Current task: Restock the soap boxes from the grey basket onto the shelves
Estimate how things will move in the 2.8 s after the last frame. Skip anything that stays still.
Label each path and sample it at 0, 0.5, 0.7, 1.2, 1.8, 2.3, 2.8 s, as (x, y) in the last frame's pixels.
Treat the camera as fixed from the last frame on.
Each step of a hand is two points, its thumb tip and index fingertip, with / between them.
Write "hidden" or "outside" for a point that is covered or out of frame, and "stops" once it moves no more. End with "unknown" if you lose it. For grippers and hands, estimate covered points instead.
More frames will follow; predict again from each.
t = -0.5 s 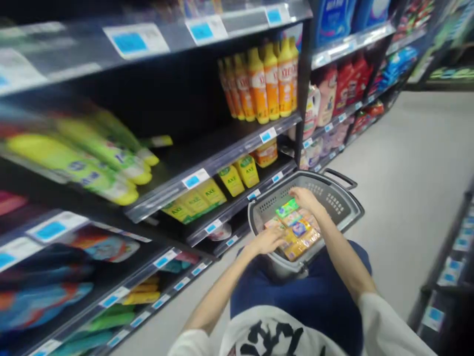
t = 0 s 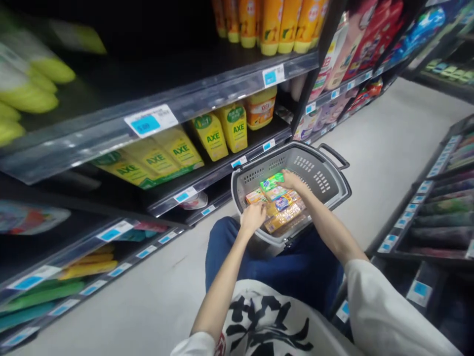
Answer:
yellow soap bar with blue stripe: (274, 194) (272, 193) (269, 195) (257, 170) (271, 163) (243, 197) (246, 198)
left hand: (264, 207)/(264, 207) (263, 206)/(263, 207) (263, 206)/(263, 206) (260, 202)/(255, 189) (261, 202)/(254, 187) (257, 199)/(236, 187) (256, 202)/(236, 189)
right hand: (277, 184)/(281, 172) (267, 201)/(282, 186) (266, 198)/(280, 186) (271, 169)/(278, 164) (296, 150)/(284, 149) (249, 188)/(257, 177) (252, 183)/(253, 184)

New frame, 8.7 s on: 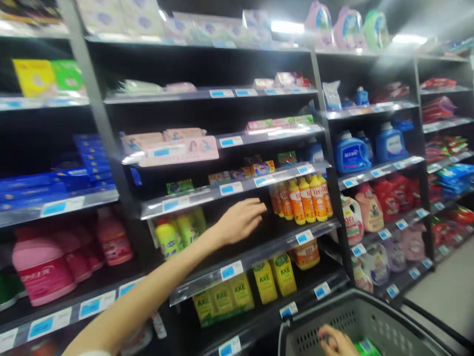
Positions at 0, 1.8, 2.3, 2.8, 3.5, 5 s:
left hand: (260, 223)/(268, 215) (302, 350)/(307, 352) (303, 350)/(309, 354) (303, 349)/(309, 351) (302, 349)/(308, 351) (297, 338)/(306, 335)

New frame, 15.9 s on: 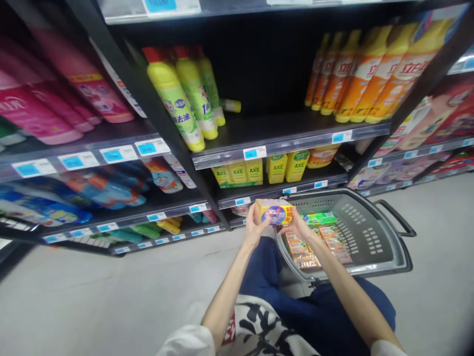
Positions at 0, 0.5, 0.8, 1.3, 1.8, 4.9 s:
yellow and purple OMO soap bar: (274, 214) (288, 221) (289, 219) (286, 211) (288, 210) outside
left hand: (271, 217)/(262, 202) (280, 227)/(279, 217) (277, 225)/(283, 219) (283, 216)/(278, 203) (288, 226)/(287, 203) outside
right hand: (291, 206)/(274, 212) (290, 237)/(288, 204) (290, 232)/(288, 201) (291, 216)/(288, 203) (289, 221)/(294, 201) unknown

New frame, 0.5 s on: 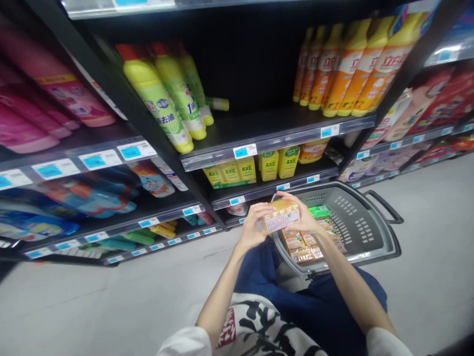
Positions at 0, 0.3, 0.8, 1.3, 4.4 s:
yellow and purple OMO soap bar: (281, 217) (282, 214) (280, 207) (281, 207) outside
left hand: (274, 224)/(272, 213) (271, 222)/(276, 215) (276, 213)/(271, 199) (282, 222)/(280, 200) outside
right hand: (284, 232)/(281, 200) (284, 227)/(281, 197) (284, 212)/(281, 199) (283, 217)/(287, 197) unknown

